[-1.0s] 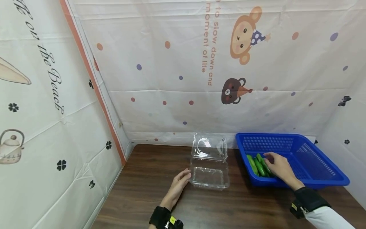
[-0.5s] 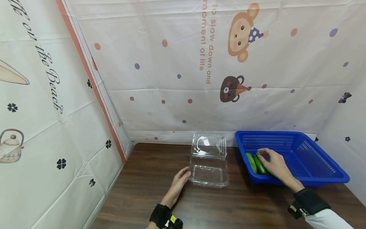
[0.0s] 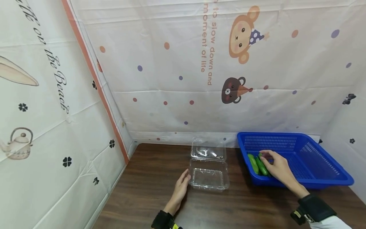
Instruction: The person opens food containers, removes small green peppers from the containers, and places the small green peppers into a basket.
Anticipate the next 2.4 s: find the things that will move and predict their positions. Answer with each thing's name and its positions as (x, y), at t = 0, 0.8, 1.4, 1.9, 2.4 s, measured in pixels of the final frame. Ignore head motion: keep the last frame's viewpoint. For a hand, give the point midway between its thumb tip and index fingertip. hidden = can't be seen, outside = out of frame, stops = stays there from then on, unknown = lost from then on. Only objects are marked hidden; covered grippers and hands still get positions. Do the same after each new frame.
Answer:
left hand: (189, 174) (191, 177) (189, 175) (180, 170) (159, 165)
right hand: (263, 157) (264, 155) (247, 150) (236, 161) (231, 165)

